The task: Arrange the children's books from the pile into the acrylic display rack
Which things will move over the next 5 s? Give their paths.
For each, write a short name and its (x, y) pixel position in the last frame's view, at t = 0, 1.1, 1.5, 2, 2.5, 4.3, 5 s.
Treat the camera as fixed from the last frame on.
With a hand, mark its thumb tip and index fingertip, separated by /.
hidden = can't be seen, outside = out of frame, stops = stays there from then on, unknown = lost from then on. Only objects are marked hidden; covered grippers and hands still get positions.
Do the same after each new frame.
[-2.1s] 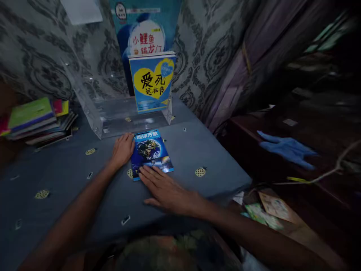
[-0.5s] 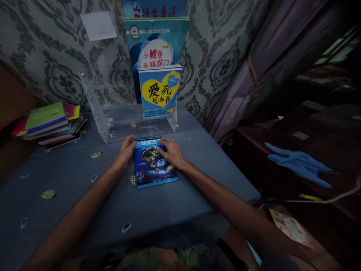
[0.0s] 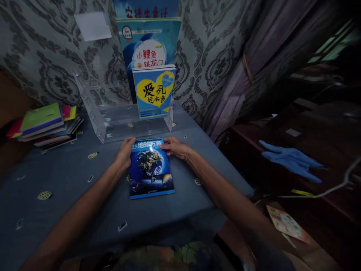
blue book with Earth cover: (150, 166) (151, 170) (151, 169) (150, 168) (150, 168) (144, 121) (154, 104)
left hand: (137, 137)/(134, 138) (152, 206)/(151, 191) (152, 205)/(151, 192) (152, 205)/(150, 192) (151, 201)/(150, 189) (135, 126)/(130, 118) unknown
right hand: (155, 148)/(156, 146) (175, 185)/(154, 181) (126, 168)/(120, 159) (149, 164)/(145, 151) (176, 216)/(158, 183) (162, 127)/(157, 124) (170, 108)/(166, 106)

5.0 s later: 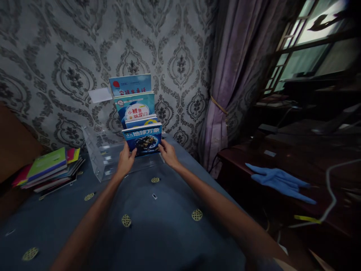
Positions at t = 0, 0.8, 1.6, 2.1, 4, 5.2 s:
blue book with Earth cover: (144, 142) (145, 149) (148, 147) (148, 149) (148, 152) (148, 152)
right hand: (158, 145)/(155, 143) (159, 145)/(156, 142) (160, 144)/(157, 140) (163, 144)/(160, 140) (153, 169)/(151, 168) (152, 170)/(151, 170)

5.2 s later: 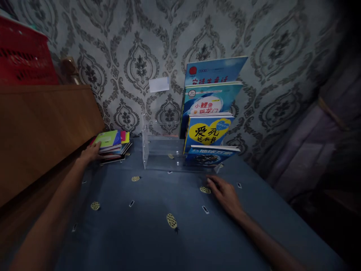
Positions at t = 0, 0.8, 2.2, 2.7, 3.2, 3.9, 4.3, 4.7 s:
green book with girl on cover: hidden (103, 143) (107, 166) (106, 157) (137, 212) (203, 219) stops
right hand: (208, 179)/(203, 178) (206, 180)/(202, 181) (205, 182)/(199, 181) (205, 183)/(199, 181) (203, 184)/(197, 182) (205, 182)/(199, 181) (188, 196)/(181, 188) (198, 192)/(194, 179)

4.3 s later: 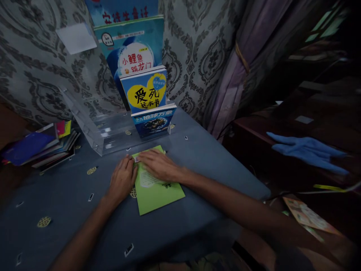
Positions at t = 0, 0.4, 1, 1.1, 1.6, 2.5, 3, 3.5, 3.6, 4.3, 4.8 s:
left hand: (136, 166)/(136, 162) (137, 167)/(137, 162) (152, 160)/(156, 153) (155, 159)/(161, 152) (158, 159)/(166, 153) (155, 177)/(163, 169) (137, 169)/(140, 160) (146, 223)/(157, 206) (147, 222)/(158, 206) (165, 204)/(169, 190) (136, 172)/(137, 161)
right hand: (144, 165)/(138, 160) (154, 157)/(150, 147) (161, 153)/(154, 143) (161, 153)/(154, 143) (165, 152)/(155, 142) (161, 153)/(155, 150) (160, 155)/(154, 152) (160, 156)/(153, 152) (159, 156)/(153, 153) (175, 187)/(165, 184) (173, 191)/(164, 187)

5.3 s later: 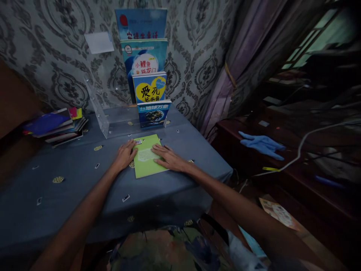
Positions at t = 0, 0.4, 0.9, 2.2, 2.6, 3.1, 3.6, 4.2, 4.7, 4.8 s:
green book with girl on cover: (149, 155) (151, 155) (154, 173) (142, 146) (145, 153) stops
left hand: (136, 149)/(137, 142) (136, 148)/(137, 142) (138, 164)/(140, 154) (132, 161)/(127, 151) (137, 167)/(132, 155) (132, 145)/(131, 140) (127, 142)/(130, 139) (128, 143)/(129, 139) (131, 142)/(133, 139) (132, 142)/(134, 139)
right hand: (153, 160)/(149, 149) (148, 143)/(148, 136) (151, 159)/(151, 148) (156, 145)/(156, 149) (158, 153)/(155, 150) (155, 151)/(154, 151) (129, 152)/(125, 147) (148, 141)/(143, 137) (151, 132)/(146, 132) (150, 130)/(146, 132)

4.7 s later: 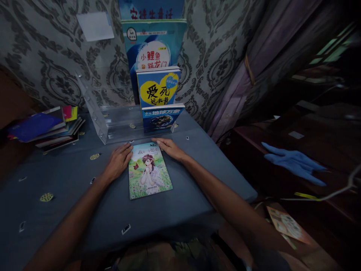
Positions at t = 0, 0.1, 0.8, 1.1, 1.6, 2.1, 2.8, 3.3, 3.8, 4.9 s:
left hand: (132, 153)/(134, 147) (133, 153)/(135, 147) (148, 149)/(151, 144) (155, 148)/(157, 143) (156, 152)/(160, 148) (157, 155)/(161, 149) (161, 169)/(165, 163) (165, 192)/(174, 184) (162, 189)/(172, 181) (136, 150)/(142, 144)
right hand: (155, 141)/(149, 140) (155, 139)/(150, 139) (158, 135)/(151, 137) (159, 132)/(152, 135) (159, 136)/(152, 137) (156, 139)/(151, 139) (156, 141)/(151, 140) (155, 142)/(152, 140) (156, 143)/(151, 141) (123, 203)/(114, 189)

